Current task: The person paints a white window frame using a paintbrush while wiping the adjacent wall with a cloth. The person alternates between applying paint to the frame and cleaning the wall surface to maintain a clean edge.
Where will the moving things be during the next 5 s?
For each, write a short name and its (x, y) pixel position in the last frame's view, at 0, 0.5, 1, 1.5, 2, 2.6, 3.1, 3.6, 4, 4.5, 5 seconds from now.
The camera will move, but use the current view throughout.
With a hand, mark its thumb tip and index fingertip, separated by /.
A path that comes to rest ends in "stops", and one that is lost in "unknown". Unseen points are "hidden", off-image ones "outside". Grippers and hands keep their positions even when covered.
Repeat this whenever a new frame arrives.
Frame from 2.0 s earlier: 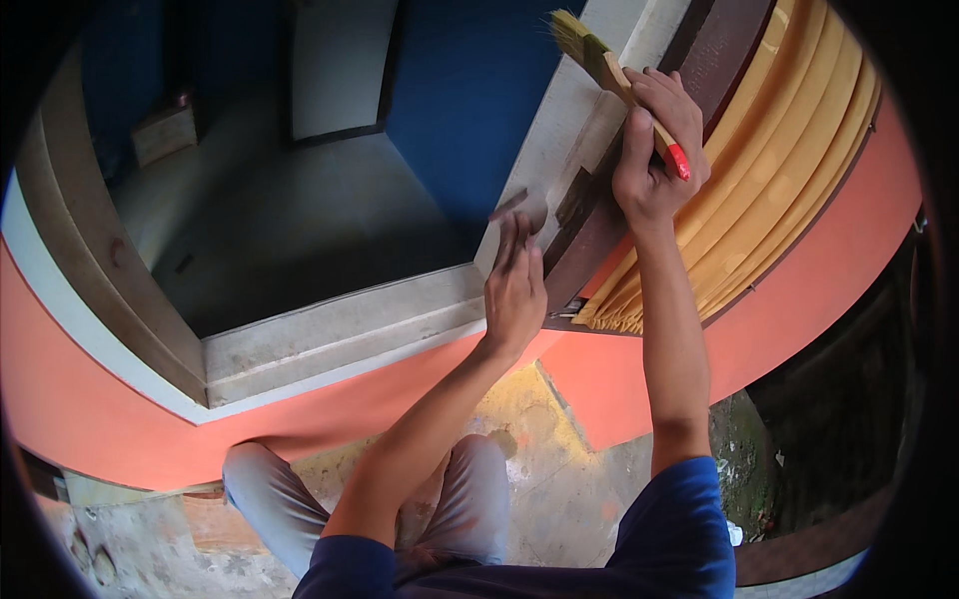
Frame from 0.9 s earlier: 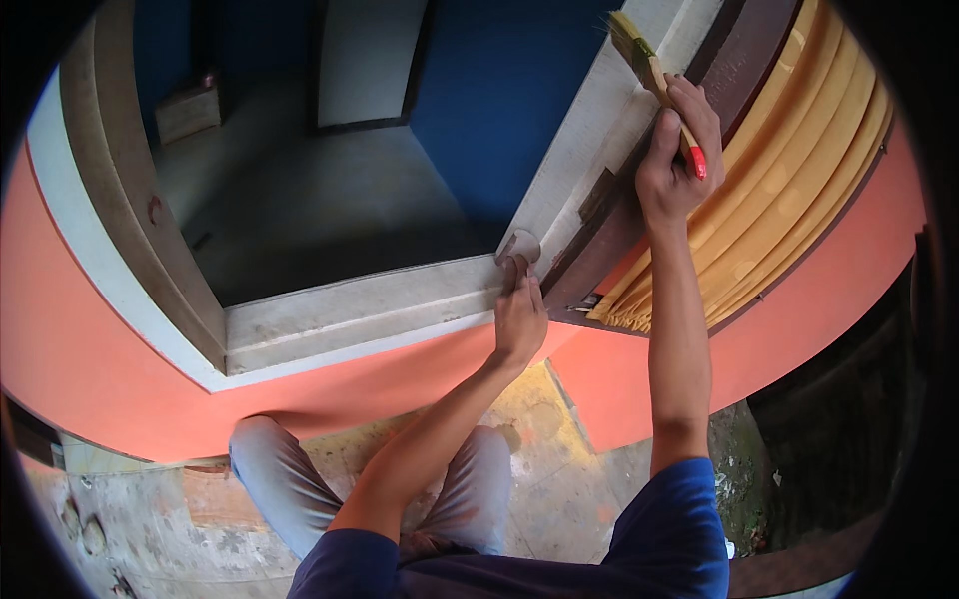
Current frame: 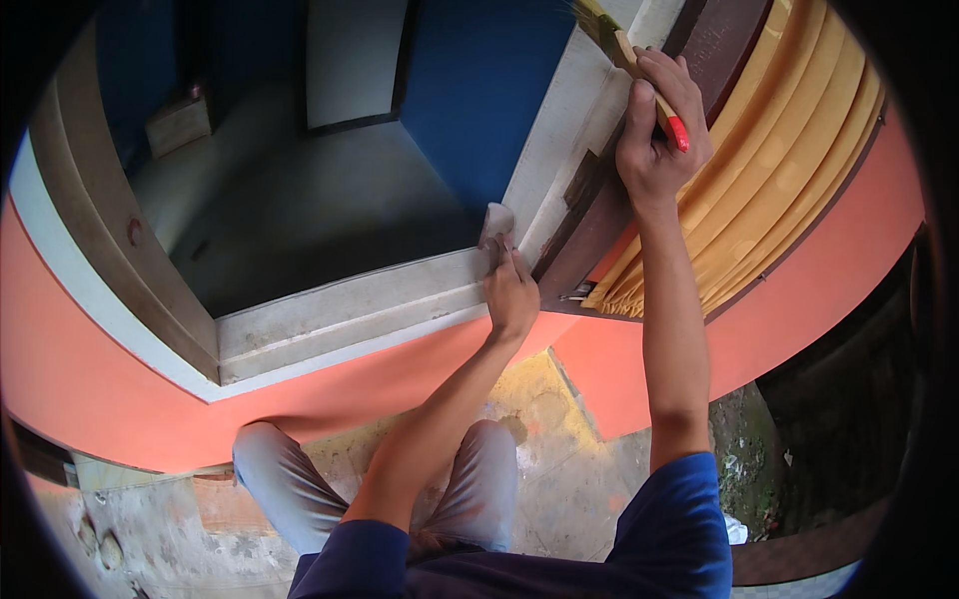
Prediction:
wooden paintbrush with red tip: (629, 60) (552, 181) (507, 238) (470, 189) (483, 228) (489, 225) (497, 232) (517, 172) (606, 99) (600, 123) (573, 162)
folded gray sandpaper piece: (498, 228) (396, 227) (386, 228) (380, 231) (380, 228) (378, 229) (380, 230) (383, 230) (386, 230) (371, 232) (365, 235)
left hand: (517, 250)/(509, 237) (400, 253)/(396, 252) (399, 248)/(397, 246) (394, 249)/(390, 249) (395, 246)/(391, 250) (393, 247)/(390, 248) (395, 249)/(391, 256) (398, 249)/(395, 252) (398, 250)/(392, 256) (398, 252)/(384, 259) (393, 253)/(378, 248)
right hand: (635, 73)/(643, 59) (550, 186)/(558, 186) (499, 243)/(511, 238) (467, 199)/(476, 194) (474, 209)/(484, 207) (482, 217)/(489, 222) (499, 210)/(509, 202) (526, 168)/(529, 157) (592, 129)/(599, 112) (585, 142)/(597, 131) (574, 153)/(577, 154)

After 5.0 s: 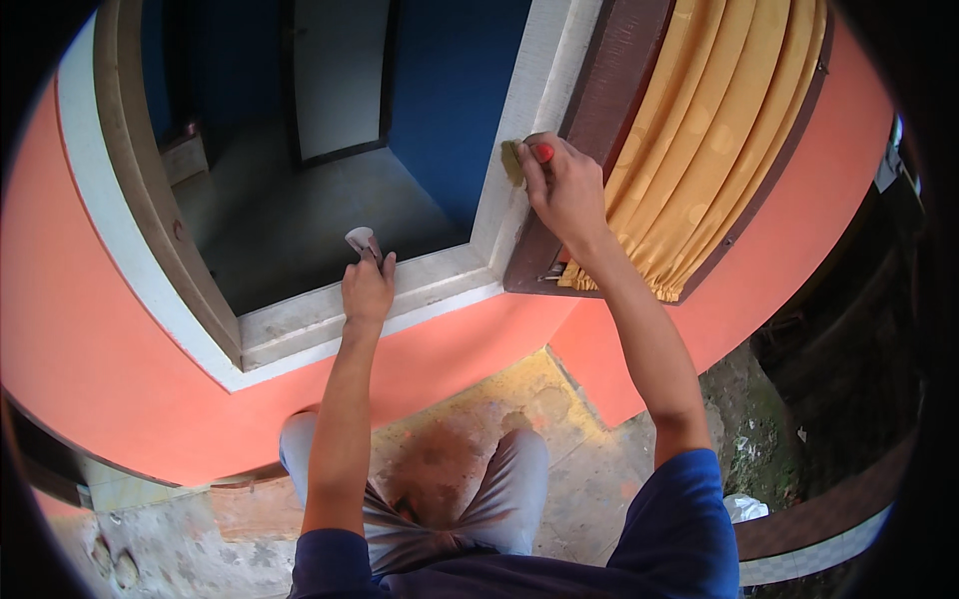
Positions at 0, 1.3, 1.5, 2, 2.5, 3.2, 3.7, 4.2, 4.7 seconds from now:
wooden paintbrush with red tip: (526, 157) (602, 52) (592, 51) (592, 50) (590, 47) (595, 50) (593, 50) (594, 51) (603, 43)
folded gray sandpaper piece: (364, 244) (497, 174) (495, 221) (523, 152) (508, 190) (527, 82) (530, 159) (537, 120) (558, 94)
left hand: (389, 257)/(376, 255) (507, 195)/(494, 170) (513, 236)/(502, 212) (532, 187)/(514, 157) (529, 218)/(504, 187) (540, 122)/(523, 88) (535, 182)/(525, 146) (547, 145)/(533, 110) (566, 117)/(554, 81)
right hand: (525, 150)/(529, 151) (606, 60)/(606, 51) (597, 62)/(601, 54) (598, 64)/(601, 54) (595, 64)/(599, 55) (599, 63)/(602, 53) stops

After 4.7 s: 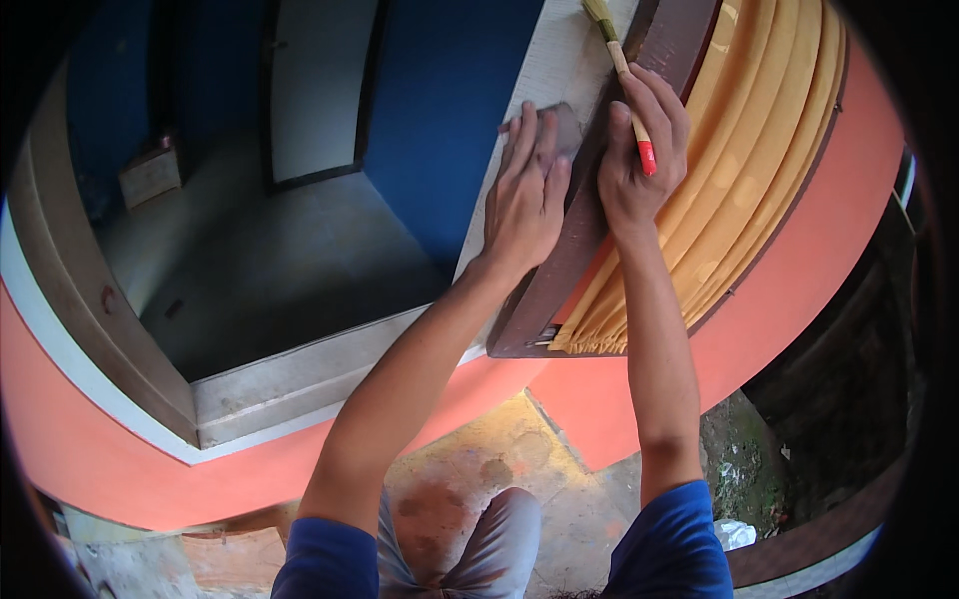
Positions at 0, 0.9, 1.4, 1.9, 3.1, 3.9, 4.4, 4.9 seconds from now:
wooden paintbrush with red tip: (620, 69) (631, 79) (620, 74) (607, 67) (512, 55) (577, 90) (481, 232) (461, 279)
folded gray sandpaper piece: (553, 129) (550, 128) (548, 106) (493, 222) (446, 281) (458, 277) (458, 279) (451, 286)
left hand: (563, 159)/(548, 113) (556, 158)/(547, 111) (559, 130)/(541, 88) (502, 247)/(493, 209) (463, 300)/(465, 280) stops
right hand: (607, 100)/(624, 77) (618, 106)/(636, 83) (610, 107)/(630, 83) (587, 105)/(600, 79) (534, 45)/(540, 38) (578, 83)/(588, 88) (495, 226)/(500, 219) (470, 276)/(467, 262)

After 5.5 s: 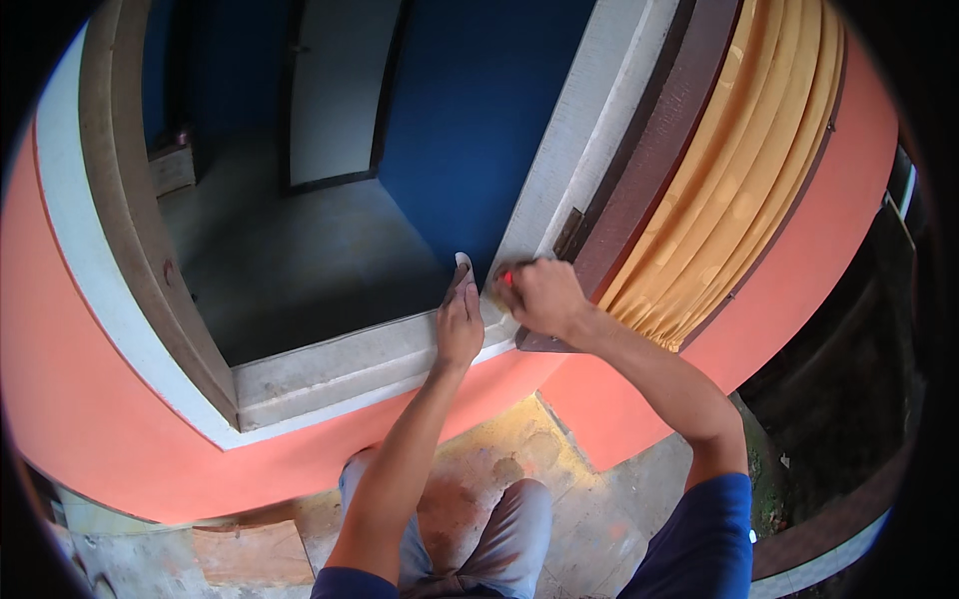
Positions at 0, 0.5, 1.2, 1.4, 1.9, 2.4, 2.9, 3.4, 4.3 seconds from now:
wooden paintbrush with red tip: (503, 286) (610, 99) (614, 100) (642, 96) (650, 98) (650, 100) (649, 96) (645, 94) (658, 94)
folded gray sandpaper piece: (463, 270) (516, 234) (519, 259) (554, 137) (561, 131) (559, 152) (561, 142) (569, 128) (581, 170)
left hand: (468, 286)/(465, 267) (522, 258)/(512, 232) (533, 270)/(522, 238) (559, 177)/(550, 142) (567, 170)/(559, 133) (562, 184)/(552, 148) (568, 167)/(555, 129) (579, 159)/(566, 122) (587, 180)/(580, 143)
right hand: (505, 279)/(511, 273) (617, 101)/(622, 94) (632, 106)/(631, 96) (642, 106)/(645, 90) (649, 108)/(655, 88) (650, 108)/(657, 87) (651, 108)/(656, 86) (652, 110)/(657, 90) (660, 116)/(667, 101)

